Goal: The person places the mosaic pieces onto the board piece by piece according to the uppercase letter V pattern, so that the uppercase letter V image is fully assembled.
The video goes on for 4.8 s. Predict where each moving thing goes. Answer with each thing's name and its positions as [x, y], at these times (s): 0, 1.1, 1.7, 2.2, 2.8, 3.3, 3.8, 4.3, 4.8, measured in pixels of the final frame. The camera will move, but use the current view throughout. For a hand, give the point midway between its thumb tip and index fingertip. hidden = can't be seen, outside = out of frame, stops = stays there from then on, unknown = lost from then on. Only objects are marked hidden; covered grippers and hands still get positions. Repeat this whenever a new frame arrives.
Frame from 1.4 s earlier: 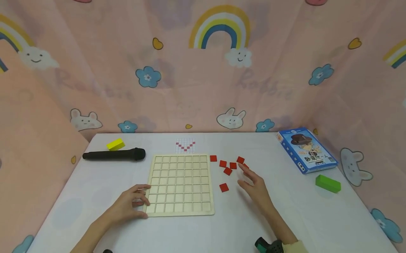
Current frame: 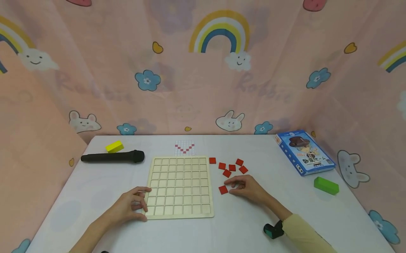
red square mosaic tile: [223, 190] [222, 190] [226, 188] [228, 190] [224, 189] [220, 190] [210, 191] [199, 194] [193, 196]
right hand: [231, 187] [229, 189] [234, 186] [235, 188] [232, 187] [227, 188] [218, 189] [207, 192] [201, 194]

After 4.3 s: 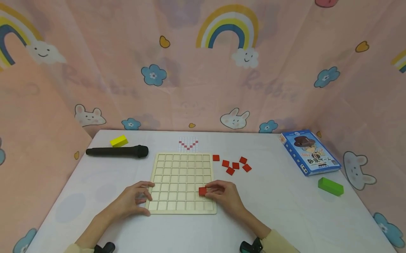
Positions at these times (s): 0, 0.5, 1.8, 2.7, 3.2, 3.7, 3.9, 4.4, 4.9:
red square mosaic tile: [202, 191] [196, 193] [182, 195] stops
right hand: [211, 189] [204, 191] [191, 194] [200, 189] [213, 183] [231, 174] [239, 171] [255, 165] [255, 166]

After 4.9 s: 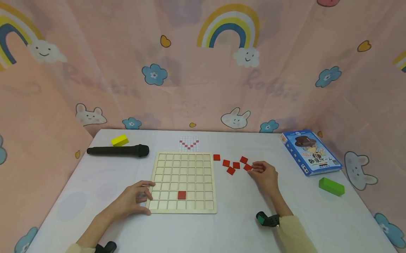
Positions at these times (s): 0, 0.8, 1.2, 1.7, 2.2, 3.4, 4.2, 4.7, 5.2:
red square mosaic tile: [247, 167] [250, 167] [251, 168] [251, 170] [247, 171] [223, 179] [208, 181] [198, 183] [188, 184]
right hand: [256, 166] [259, 166] [260, 167] [260, 168] [257, 169] [232, 177] [217, 179] [206, 181] [196, 181]

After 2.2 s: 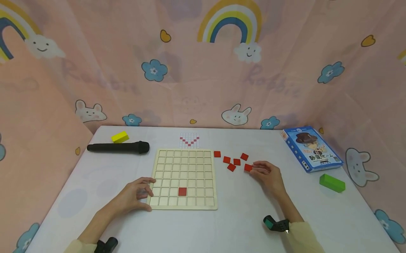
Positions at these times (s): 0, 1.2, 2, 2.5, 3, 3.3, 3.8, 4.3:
red square mosaic tile: [248, 168] [223, 176] [208, 178] [199, 180] [188, 181] [184, 182] [179, 182] [177, 183]
right hand: [258, 166] [232, 174] [217, 176] [207, 178] [197, 178] [193, 179] [187, 180] [186, 180]

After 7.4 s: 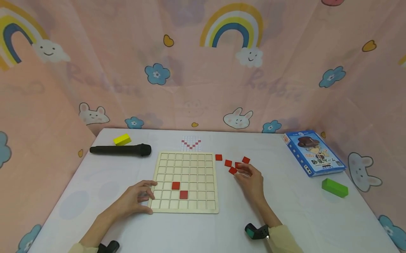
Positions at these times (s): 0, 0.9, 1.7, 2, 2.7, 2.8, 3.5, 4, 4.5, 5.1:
red square mosaic tile: [233, 171] [225, 174] [225, 174] [221, 173] [210, 173] [208, 173] [194, 173] [183, 174] [174, 176] [171, 177]
right hand: [241, 169] [232, 172] [232, 172] [229, 172] [218, 172] [216, 171] [201, 171] [191, 172] [181, 175] [178, 175]

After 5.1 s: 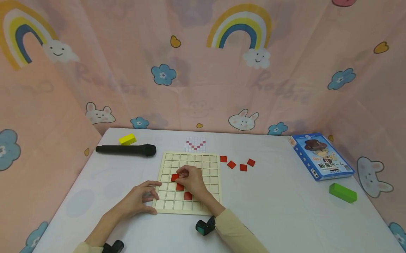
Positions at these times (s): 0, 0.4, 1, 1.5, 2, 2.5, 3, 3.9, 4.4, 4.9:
right hand: [182, 176] [182, 176] [183, 175] [200, 173] [222, 172] [250, 168] [250, 167] [251, 168] stops

